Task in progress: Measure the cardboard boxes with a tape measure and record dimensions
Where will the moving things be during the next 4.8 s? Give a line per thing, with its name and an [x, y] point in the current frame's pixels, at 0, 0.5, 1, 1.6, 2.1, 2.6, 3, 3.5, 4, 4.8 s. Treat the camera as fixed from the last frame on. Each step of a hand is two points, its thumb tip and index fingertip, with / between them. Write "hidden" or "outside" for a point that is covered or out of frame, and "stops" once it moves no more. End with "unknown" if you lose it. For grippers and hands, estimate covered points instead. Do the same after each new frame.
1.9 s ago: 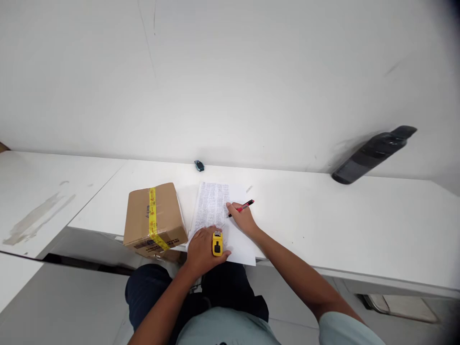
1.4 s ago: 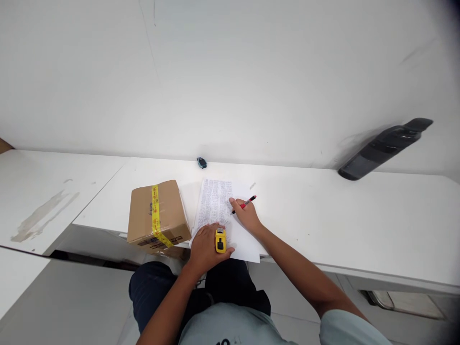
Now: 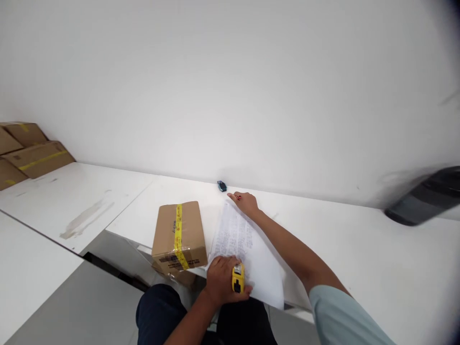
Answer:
yellow tape measure: [238, 279] [238, 285] [241, 262] [210, 314] [250, 297] [298, 218] [217, 232] [230, 253] [182, 308] [219, 273]
red and black pen: [236, 197] [220, 197] [262, 261] stops
left hand: [249, 291]/[243, 265] [249, 296]/[242, 267] [254, 275]/[240, 255] [195, 320]/[207, 315] unknown
right hand: [231, 195]/[233, 201] [220, 193]/[219, 189] [263, 247]/[260, 225] [210, 344]/[203, 298] [247, 334]/[236, 303] [305, 221]/[299, 213] [218, 237]/[220, 220] [225, 265]/[233, 247] [180, 319]/[174, 311] [211, 276]/[220, 259]

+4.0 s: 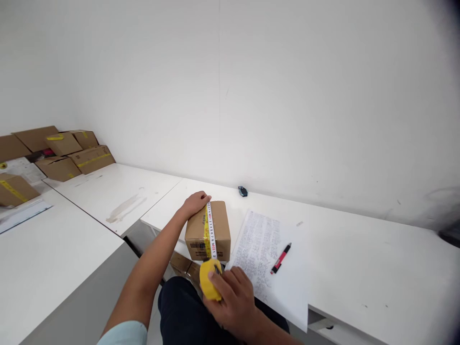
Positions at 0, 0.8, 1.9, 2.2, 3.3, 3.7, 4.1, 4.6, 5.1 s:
yellow tape measure: [211, 279] [244, 252] [244, 234] [205, 263] [229, 216] [234, 224] [234, 296] [244, 279] [251, 243]
red and black pen: [281, 258] [281, 258] [281, 258] [281, 258] [281, 258] [281, 258] [281, 258] [281, 258] [314, 259]
sheet of paper with handwriting: [269, 262] [269, 262] [269, 262] [269, 262] [269, 262] [269, 262] [269, 262] [269, 262] [274, 252]
left hand: [211, 197]/[207, 202] [231, 227]/[227, 230] [173, 228]/[174, 223] [187, 254]/[193, 271] [185, 217]/[174, 227] [175, 226]/[163, 241] unknown
right hand: [211, 282]/[209, 271] [236, 257]/[244, 244] [239, 241]/[245, 231] [204, 280]/[200, 257] [235, 222]/[233, 209] [241, 232]/[242, 212] [242, 312]/[236, 287] [288, 258]/[275, 241] [292, 249]/[290, 249]

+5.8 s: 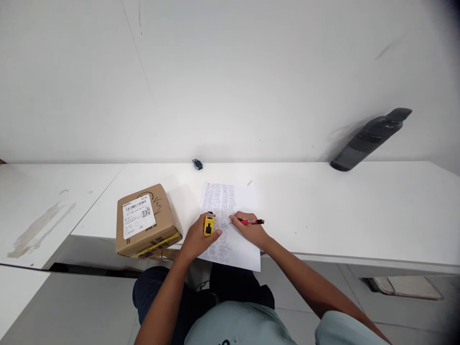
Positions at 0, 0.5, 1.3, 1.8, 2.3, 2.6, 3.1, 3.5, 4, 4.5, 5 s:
yellow tape measure: [209, 225] [210, 227] [210, 227] [211, 226] [211, 226] [213, 228] [205, 253] [176, 298] [201, 204] [178, 216] [148, 324]
red and black pen: [249, 221] [249, 222] [250, 221] [251, 221] [253, 220] [248, 228] [180, 258] stops
left hand: [219, 230]/[213, 217] [220, 232]/[214, 218] [220, 232]/[214, 218] [221, 233]/[215, 218] [221, 233]/[215, 218] [225, 237]/[215, 221] [198, 250]/[207, 237] [150, 289]/[168, 292] [44, 272]/[50, 291] [120, 238]/[104, 255] [136, 187]/[130, 195]
right hand: [230, 216]/[239, 227] [232, 216]/[240, 228] [232, 216]/[242, 227] [233, 216]/[242, 228] [235, 215]/[244, 226] [234, 219]/[235, 221] [209, 259]/[198, 251] [182, 310]/[163, 289] [205, 208]/[204, 195] [182, 221]/[184, 208] [136, 343]/outside

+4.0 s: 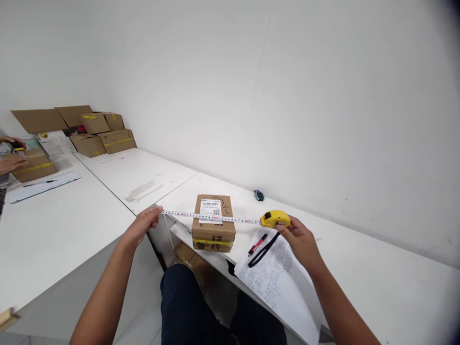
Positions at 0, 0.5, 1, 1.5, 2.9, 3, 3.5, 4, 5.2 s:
small cardboard box with yellow tape: [213, 223] [213, 223] [213, 223] [213, 223] [208, 227] [223, 221] [228, 218] stops
yellow tape measure: [275, 219] [246, 220] [205, 282] [208, 240] [273, 275] [267, 262] [250, 259] [301, 204] [260, 199]
left hand: [167, 207]/[161, 220] [201, 213]/[188, 219] [218, 185]/[211, 189] [221, 193]/[215, 196] [185, 226]/[192, 220] [199, 226]/[199, 221] [235, 260]/[232, 274] [147, 216]/[147, 224] [216, 211]/[209, 223]
right hand: [273, 226]/[272, 216] [248, 226]/[249, 218] [202, 284]/[208, 292] [205, 238]/[206, 224] [270, 271]/[276, 258] [269, 264]/[272, 250] [256, 269]/[254, 235] [306, 200]/[308, 196] [263, 198]/[267, 196]

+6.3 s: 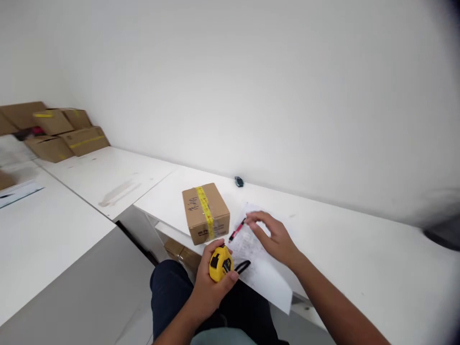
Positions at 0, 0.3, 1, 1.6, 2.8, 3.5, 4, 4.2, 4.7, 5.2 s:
yellow tape measure: [221, 264] [229, 249] [244, 241] [240, 236] [240, 237] [240, 237] [239, 237] [239, 237] [238, 235] [217, 252]
red and black pen: [238, 229] [235, 225] [293, 225] [288, 222] [285, 224] [287, 224] [287, 223] [289, 223] [284, 228] [256, 227]
sheet of paper with handwriting: [260, 254] [257, 246] [264, 236] [259, 239] stops
left hand: [233, 269]/[223, 241] [240, 259]/[239, 237] [247, 246]/[255, 230] [243, 244]/[247, 228] [243, 245]/[248, 228] [243, 245]/[248, 228] [244, 245]/[248, 228] [244, 244]/[248, 228] [247, 244]/[243, 223] [200, 241]/[215, 231]
right hand: [251, 223]/[240, 212] [247, 224]/[239, 219] [285, 213]/[281, 216] [277, 215]/[267, 221] [272, 218]/[274, 233] [273, 219]/[274, 231] [274, 218]/[275, 231] [276, 218]/[275, 232] [271, 223]/[269, 229] [230, 275]/[227, 254]

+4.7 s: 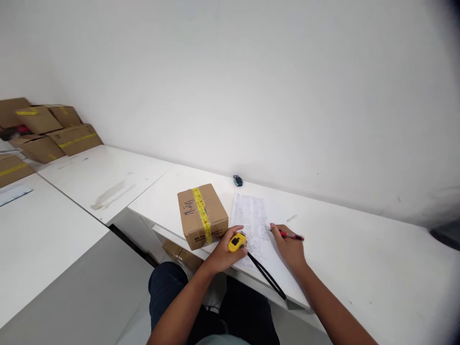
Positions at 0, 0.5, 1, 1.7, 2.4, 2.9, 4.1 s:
yellow tape measure: [237, 242] [215, 267] [215, 273] [224, 210] [225, 207] [237, 204] [223, 255]
red and black pen: [286, 234] [259, 239] stops
left hand: [248, 253]/[243, 229] [196, 255]/[212, 241] [196, 270]/[195, 264] [171, 225]/[166, 237] [189, 219]/[178, 234] [189, 219]/[182, 234] [203, 252]/[204, 267]
right hand: [272, 227]/[270, 233] [230, 290]/[226, 269] [214, 295]/[229, 260] [227, 214]/[227, 198] [231, 210]/[228, 194] [243, 206]/[240, 192] [231, 269]/[234, 237]

